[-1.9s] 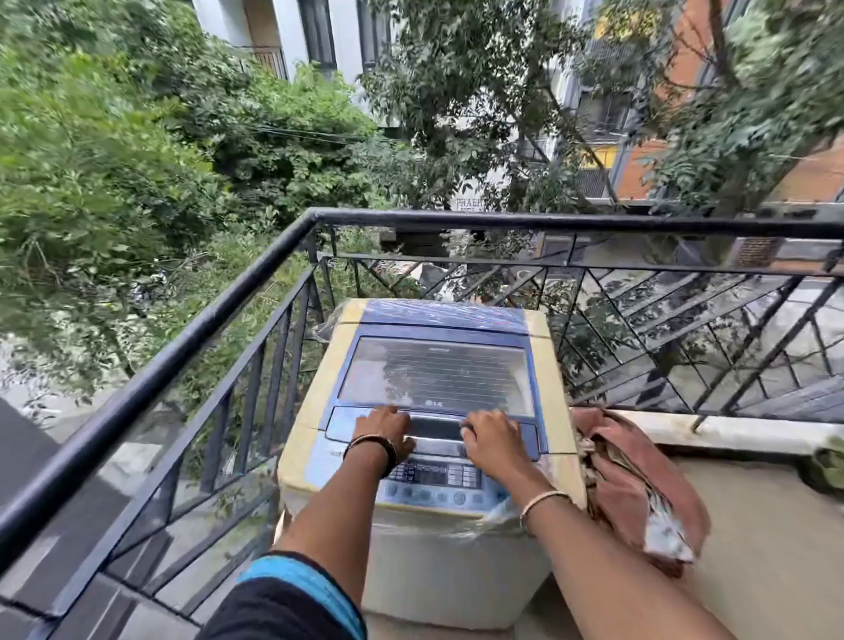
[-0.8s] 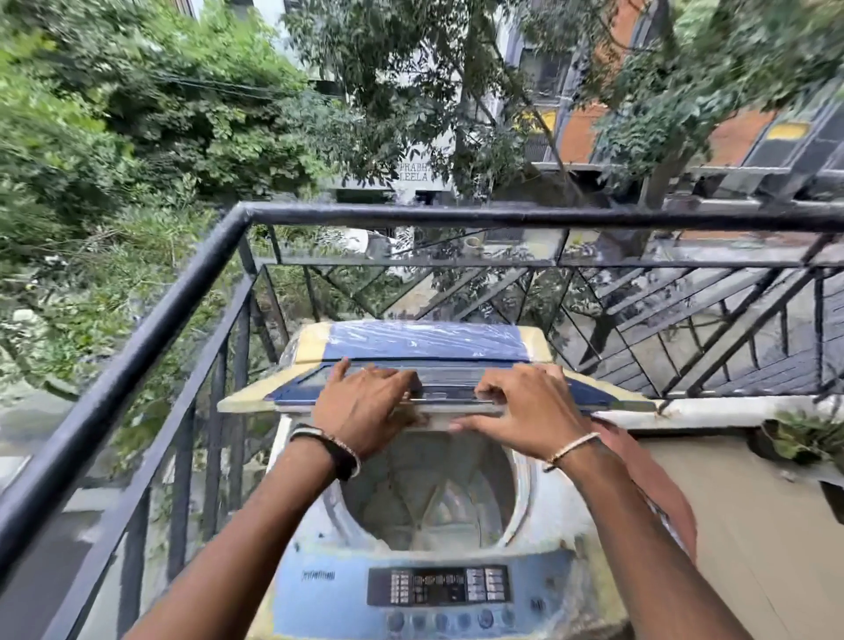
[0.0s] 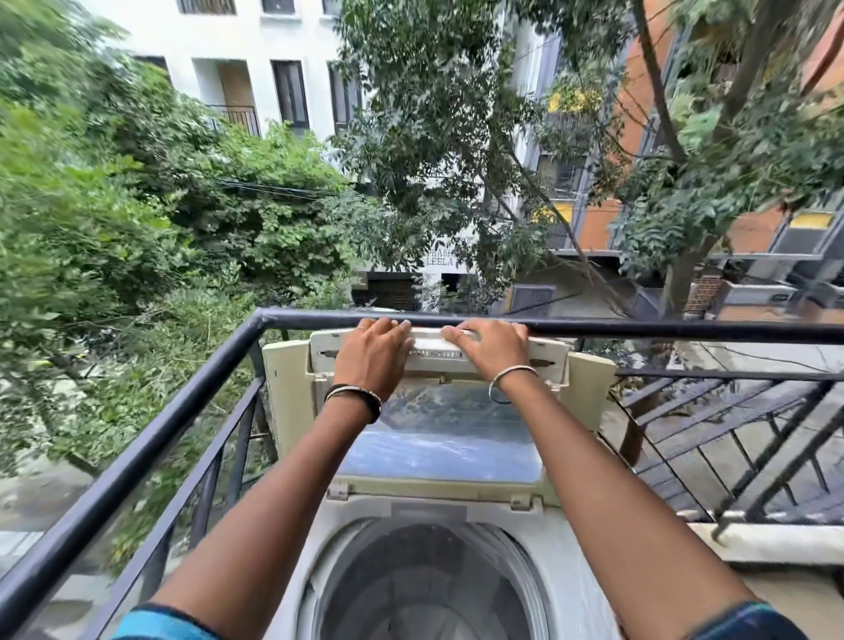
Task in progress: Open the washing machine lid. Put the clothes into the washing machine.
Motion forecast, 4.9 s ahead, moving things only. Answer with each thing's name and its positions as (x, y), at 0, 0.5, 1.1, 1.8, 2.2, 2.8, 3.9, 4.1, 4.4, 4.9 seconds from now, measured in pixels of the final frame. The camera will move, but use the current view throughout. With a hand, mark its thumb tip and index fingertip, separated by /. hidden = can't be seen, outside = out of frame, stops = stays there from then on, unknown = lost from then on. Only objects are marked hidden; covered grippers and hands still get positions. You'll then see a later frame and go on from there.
washing machine lid: (439, 416) (435, 419) (436, 422) (418, 414) stops
rust-orange cloth: outside outside outside outside outside (683, 633) (723, 604) (793, 613) outside outside
left hand: (409, 338)/(405, 326) (406, 365)/(400, 326) (409, 412)/(404, 352) (629, 563)/(619, 517) outside/(736, 610) (670, 614)/(647, 588) (715, 582)/(685, 601) outside/(764, 596) outside/(835, 612) outside
right hand: (442, 328)/(456, 335) (442, 335)/(460, 339) (493, 403)/(508, 368) (701, 562)/(696, 531) outside outside (798, 591)/(780, 598) (840, 585)/(820, 600) outside outside

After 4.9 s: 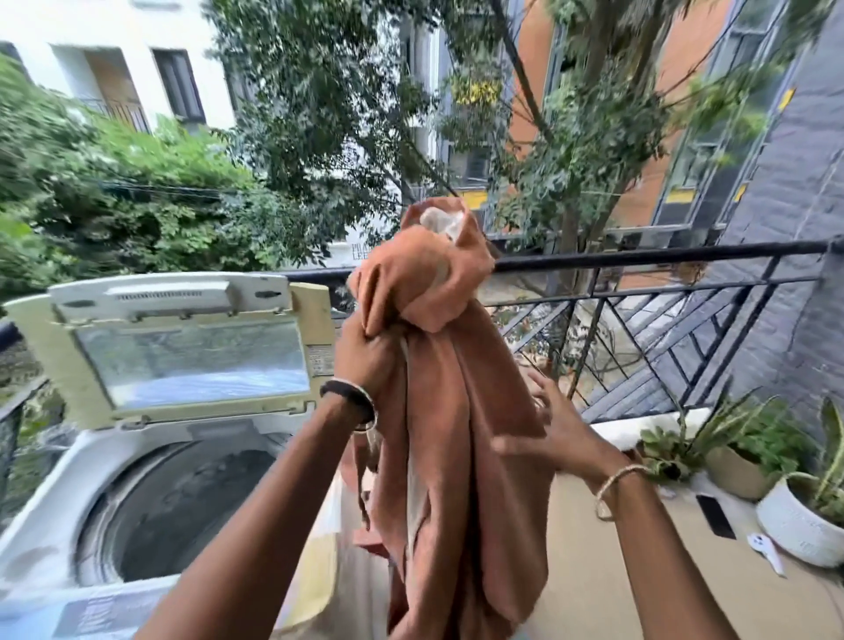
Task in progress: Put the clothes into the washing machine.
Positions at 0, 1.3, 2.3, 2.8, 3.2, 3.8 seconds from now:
rust-orange cloth: (448, 422) (192, 464) (273, 484) (196, 433) (173, 478) (163, 502)
left hand: (406, 327)/(407, 303) (137, 456)/(139, 460) (254, 506)/(274, 459) (208, 466)/(200, 414) (173, 503)/(173, 474) (265, 467)/(273, 465)
right hand: (495, 452)/(521, 370) (184, 389)/(195, 381) (293, 524)/(367, 440) (176, 425)/(194, 418) (177, 482)/(197, 479) (308, 467)/(303, 460)

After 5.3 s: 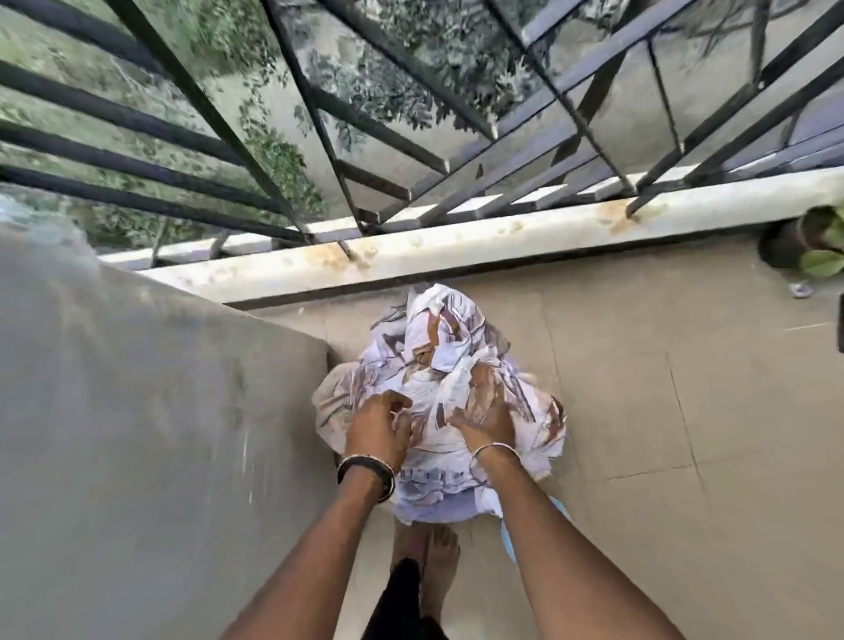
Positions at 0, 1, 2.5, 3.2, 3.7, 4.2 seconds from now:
white sheet with brown pattern: (442, 396) (463, 438) hidden hidden hidden hidden
left hand: (406, 413)/(409, 407) (412, 432)/(419, 453) unknown
right hand: (443, 418)/(486, 390) (435, 614)/outside unknown

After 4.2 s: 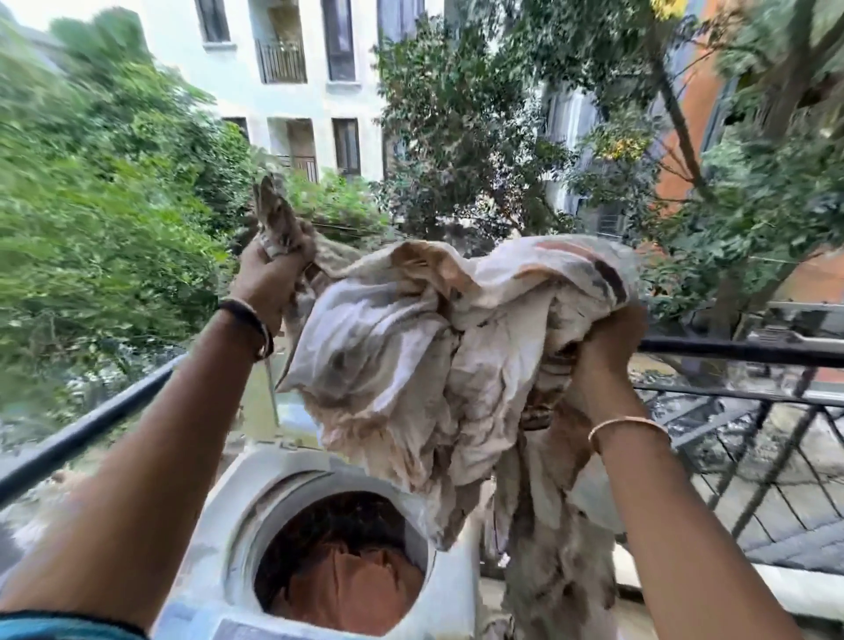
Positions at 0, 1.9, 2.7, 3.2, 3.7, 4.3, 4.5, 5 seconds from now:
white sheet with brown pattern: (462, 363) (420, 584) (341, 479) (332, 507) (348, 573) (345, 567) stops
left hand: (315, 251)/(314, 241) (454, 567)/(447, 523) (291, 461)/(303, 465) (274, 478)/(278, 471) (314, 516)/(316, 522) (437, 544)/(442, 544) (519, 566)/(524, 569) (593, 591)/(592, 596)
right hand: (601, 317)/(613, 309) (511, 606)/(519, 598) (328, 355)/(342, 352) (353, 418)/(360, 424) (351, 566)/(353, 574) (506, 561)/(494, 552) (589, 597)/(574, 587) (668, 627)/(655, 624)

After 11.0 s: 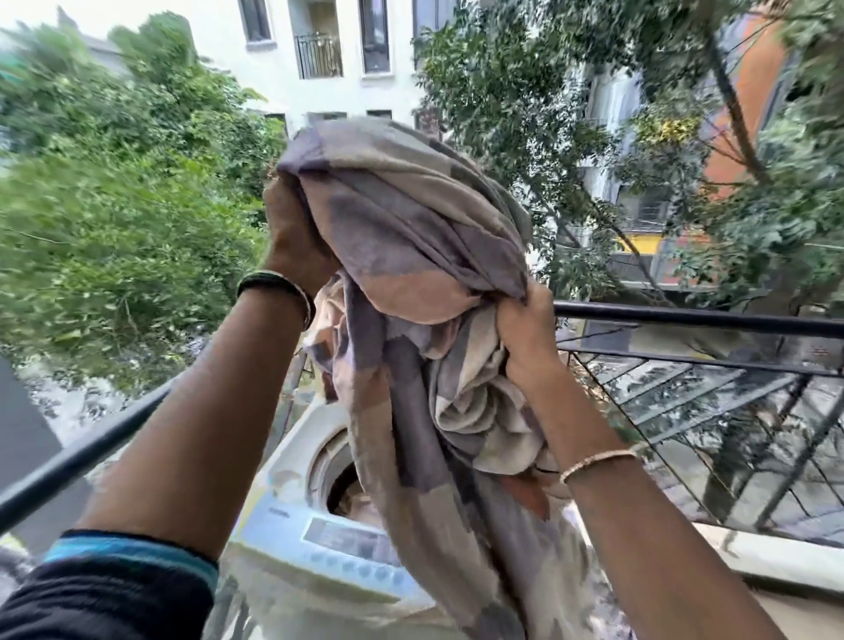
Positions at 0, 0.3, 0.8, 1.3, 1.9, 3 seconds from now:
purple and peach patterned sheet: (429, 356) (408, 421) (408, 480) (426, 503) (439, 505) (426, 431)
left hand: (311, 160)/(356, 156) (330, 294)/(359, 301) (344, 431)/(341, 428) (360, 481)/(358, 475) (442, 505)/(446, 488) (385, 418)/(397, 385)
right hand: (494, 296)/(486, 286) (463, 350)/(464, 323) (420, 459)/(422, 420) (385, 528)/(380, 512) (552, 559)/(558, 521) (383, 406)/(381, 396)

